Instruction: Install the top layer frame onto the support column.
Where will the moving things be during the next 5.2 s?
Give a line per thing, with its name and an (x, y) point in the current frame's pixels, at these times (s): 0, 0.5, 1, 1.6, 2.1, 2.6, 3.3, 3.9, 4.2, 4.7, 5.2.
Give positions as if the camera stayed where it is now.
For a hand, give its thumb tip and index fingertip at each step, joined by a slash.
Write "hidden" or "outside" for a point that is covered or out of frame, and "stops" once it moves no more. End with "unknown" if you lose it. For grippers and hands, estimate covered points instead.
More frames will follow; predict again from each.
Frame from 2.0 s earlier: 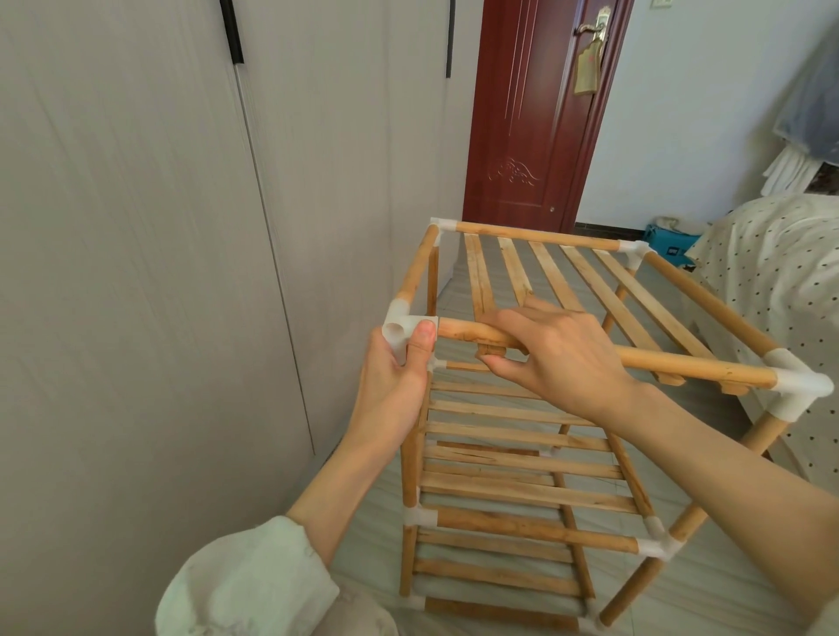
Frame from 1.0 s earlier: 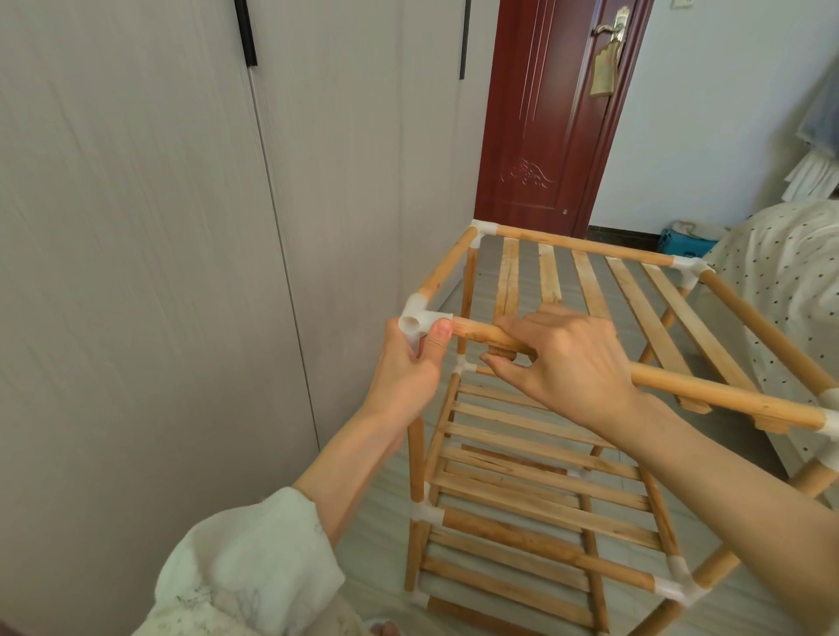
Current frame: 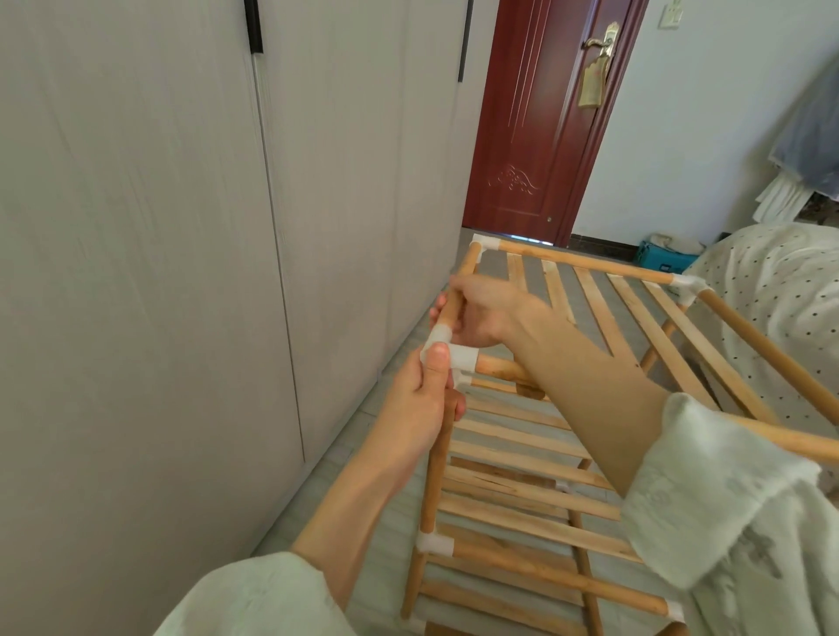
wooden slatted shelf rack: (553, 446) (555, 413) (567, 431) (606, 470) (604, 470) (608, 473) (590, 472) (602, 471) (604, 461) (604, 452) (615, 455)
left hand: (439, 337)/(461, 357) (538, 345)/(523, 331) (487, 326)/(497, 356) (476, 323)/(480, 366) (485, 329)/(486, 367) (493, 351)/(500, 365) (462, 409)/(468, 379) (463, 260)/(497, 271) (510, 266)/(550, 292) (560, 296)/(568, 309) (526, 321)/(510, 270)
right hand: (442, 283)/(435, 291) (466, 292)/(464, 317) (522, 365)/(516, 360) (515, 370)/(517, 358) (517, 380)/(520, 379) (510, 369)/(512, 359) (470, 369)/(443, 319) (538, 398)/(533, 382) (536, 391)/(532, 394) (537, 378)/(531, 380) (634, 352)/(633, 389)

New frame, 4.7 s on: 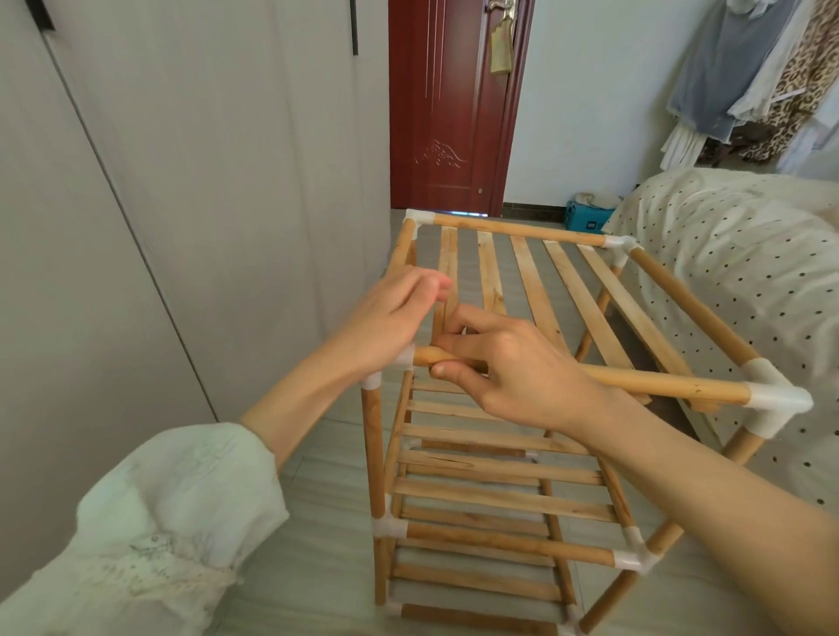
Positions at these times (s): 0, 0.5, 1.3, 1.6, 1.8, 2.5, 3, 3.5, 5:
wooden slatted shelf rack: (509, 430) (510, 425) (504, 415) (518, 407) (516, 409) (506, 393) (518, 406) (529, 410) (543, 400)
left hand: (446, 276)/(462, 287) (427, 304)/(407, 253) (436, 286)/(420, 254) (494, 286)/(482, 257) (453, 284)/(459, 281) (455, 322)/(505, 277) (565, 336)/(630, 303) (403, 342)/(403, 322) (401, 364)/(414, 342)
right hand: (432, 367)/(432, 368) (528, 322)/(537, 358) (688, 299)/(676, 337) (646, 280)/(656, 283) (517, 339)/(515, 339) (529, 314)/(527, 303) (696, 358)/(663, 343) (475, 304)/(478, 277) (411, 362)/(421, 304)

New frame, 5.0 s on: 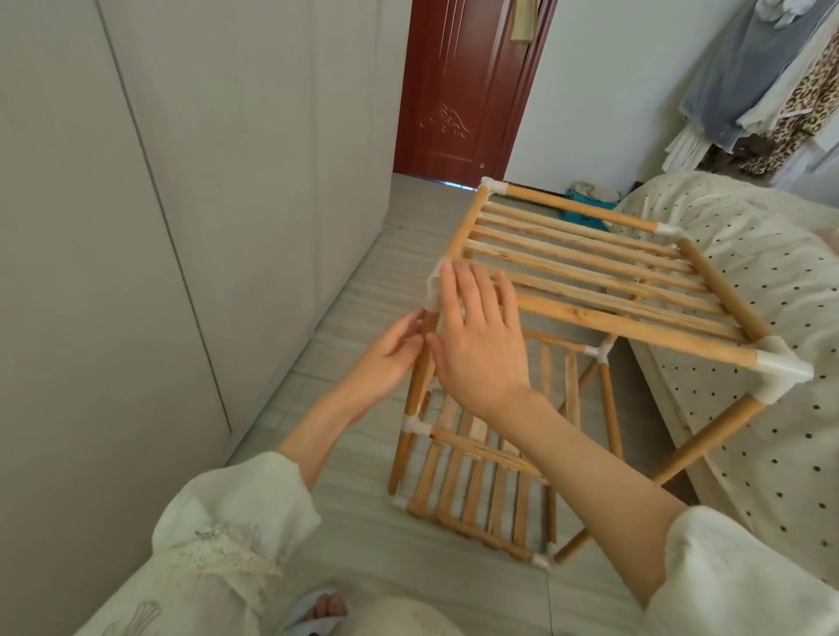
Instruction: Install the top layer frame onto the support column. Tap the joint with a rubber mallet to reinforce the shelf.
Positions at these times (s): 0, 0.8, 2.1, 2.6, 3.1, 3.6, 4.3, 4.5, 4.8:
wooden slatted shelf rack: (537, 380) (472, 407) (526, 382) (527, 386) (526, 387) (510, 382) stops
small teal mallet: hidden (159, 609) (577, 184) (537, 238) (504, 286) (622, 264) outside outside outside
left hand: (422, 329)/(437, 308) outside/(139, 611) (442, 318)/(444, 323) (445, 325)/(451, 324) (445, 331)/(450, 325) (413, 316)/(396, 302) (577, 381)/(637, 315) (578, 382)/(636, 317) (579, 381)/(632, 321)
right hand: (433, 328)/(450, 271) (340, 569)/(342, 540) (621, 239)/(587, 258) (571, 290)/(565, 292) (542, 319)/(534, 329) (640, 319)/(617, 329) outside outside outside

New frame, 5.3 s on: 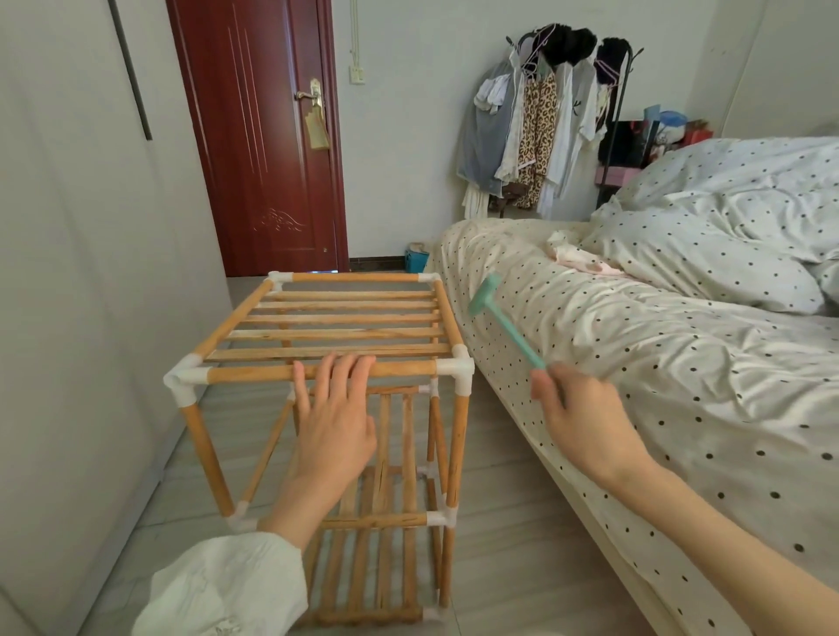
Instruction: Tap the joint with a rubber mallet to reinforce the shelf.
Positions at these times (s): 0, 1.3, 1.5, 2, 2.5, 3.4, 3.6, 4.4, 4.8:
wooden slatted shelf rack: (351, 439) (301, 441) (298, 439) (310, 437) (310, 440) (308, 439) (311, 439) (320, 436) (323, 434)
small teal mallet: (509, 325) (435, 335) (436, 336) (482, 235) (464, 310) (488, 292) (482, 307) (463, 323) (464, 328)
left hand: (358, 421)/(369, 359) (286, 338)/(289, 357) (368, 355)/(341, 342) (252, 358)/(262, 356) (251, 358)/(263, 354) (299, 355)/(307, 338) (429, 360)/(411, 326) (317, 347)/(305, 363) (317, 362)/(311, 367)
right hand: (532, 358)/(533, 387) (464, 354)/(464, 380) (464, 352)/(462, 376) (496, 286)/(492, 302) (491, 335)/(489, 364) (495, 331)/(499, 362) (500, 339)/(498, 371) (482, 345)/(486, 370) (486, 345)/(494, 367)

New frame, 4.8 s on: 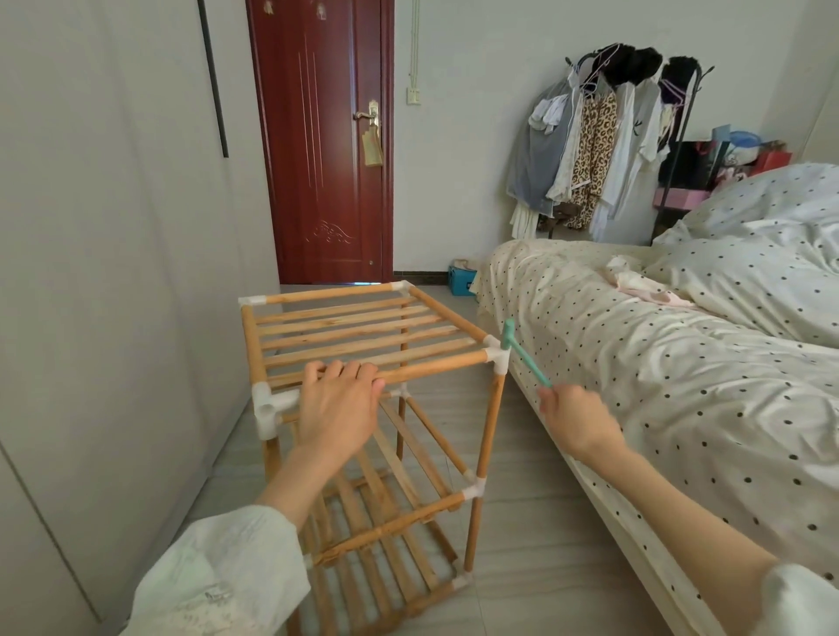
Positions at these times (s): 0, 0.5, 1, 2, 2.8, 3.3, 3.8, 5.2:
wooden slatted shelf rack: (374, 452) (374, 459) (369, 465) (365, 456) (408, 438) (403, 434) (405, 434) (378, 440)
small teal mallet: (526, 357) (572, 262) (520, 383) (463, 434) (450, 534) (472, 466) (428, 536) (513, 499)
left hand: (375, 381)/(368, 384) (367, 376)/(360, 382) (363, 378)/(360, 378) (256, 461)/(244, 420) (381, 465)/(380, 471) (383, 464)/(380, 467) (384, 465)/(381, 466) (269, 451)/(282, 444)
right hand: (549, 377)/(556, 400) (583, 313)/(580, 338) (544, 411)/(553, 436) (482, 467)/(477, 490) (470, 555)/(475, 572) (453, 524)/(449, 541) (443, 583)/(447, 603) (515, 548)/(520, 561)

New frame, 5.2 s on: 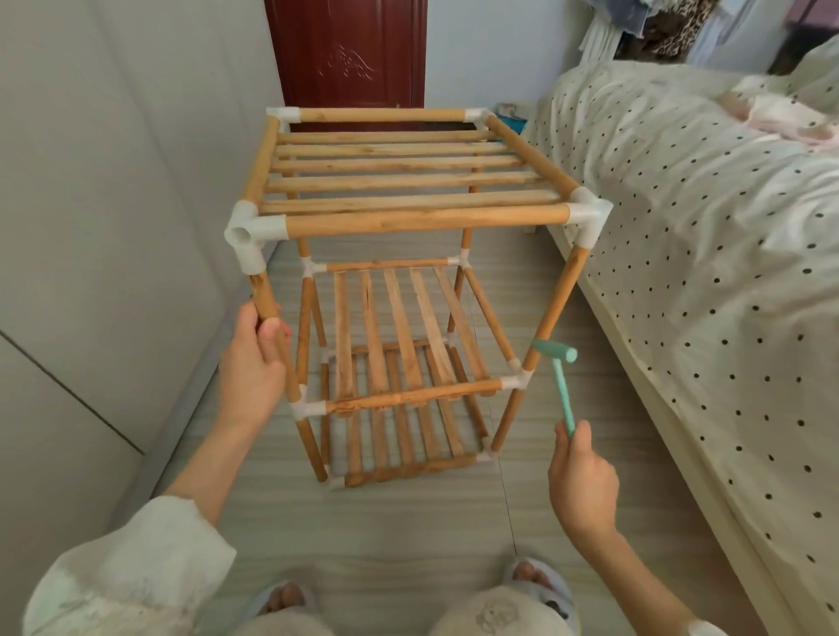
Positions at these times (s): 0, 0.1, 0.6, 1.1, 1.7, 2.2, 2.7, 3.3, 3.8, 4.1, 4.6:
wooden slatted shelf rack: (404, 308) (405, 310) (457, 315) (457, 312) (455, 315) (456, 314) (465, 301) (483, 286) stops
small teal mallet: (561, 383) (538, 411) (531, 383) (536, 397) (610, 429) (425, 389) (421, 421) (451, 406) (454, 411) (501, 346) (433, 298)
left hand: (270, 313)/(285, 307) (270, 315)/(285, 310) (501, 387)/(499, 383) (412, 405)/(406, 383) (397, 412)/(399, 440) (342, 358)/(347, 362) (364, 342)/(360, 349) (419, 330)/(412, 335) (417, 330)/(414, 334) (413, 377)/(409, 353) (409, 378)/(414, 337)
right hand: (556, 432)/(560, 445) (555, 450)/(556, 452) (522, 428)/(508, 434) (525, 429)/(503, 429) (584, 459)/(571, 458) (452, 419)/(451, 431) (439, 446)/(443, 466) (462, 435)/(466, 475) (474, 434)/(470, 476) (483, 381)/(486, 417) (397, 321)/(432, 333)

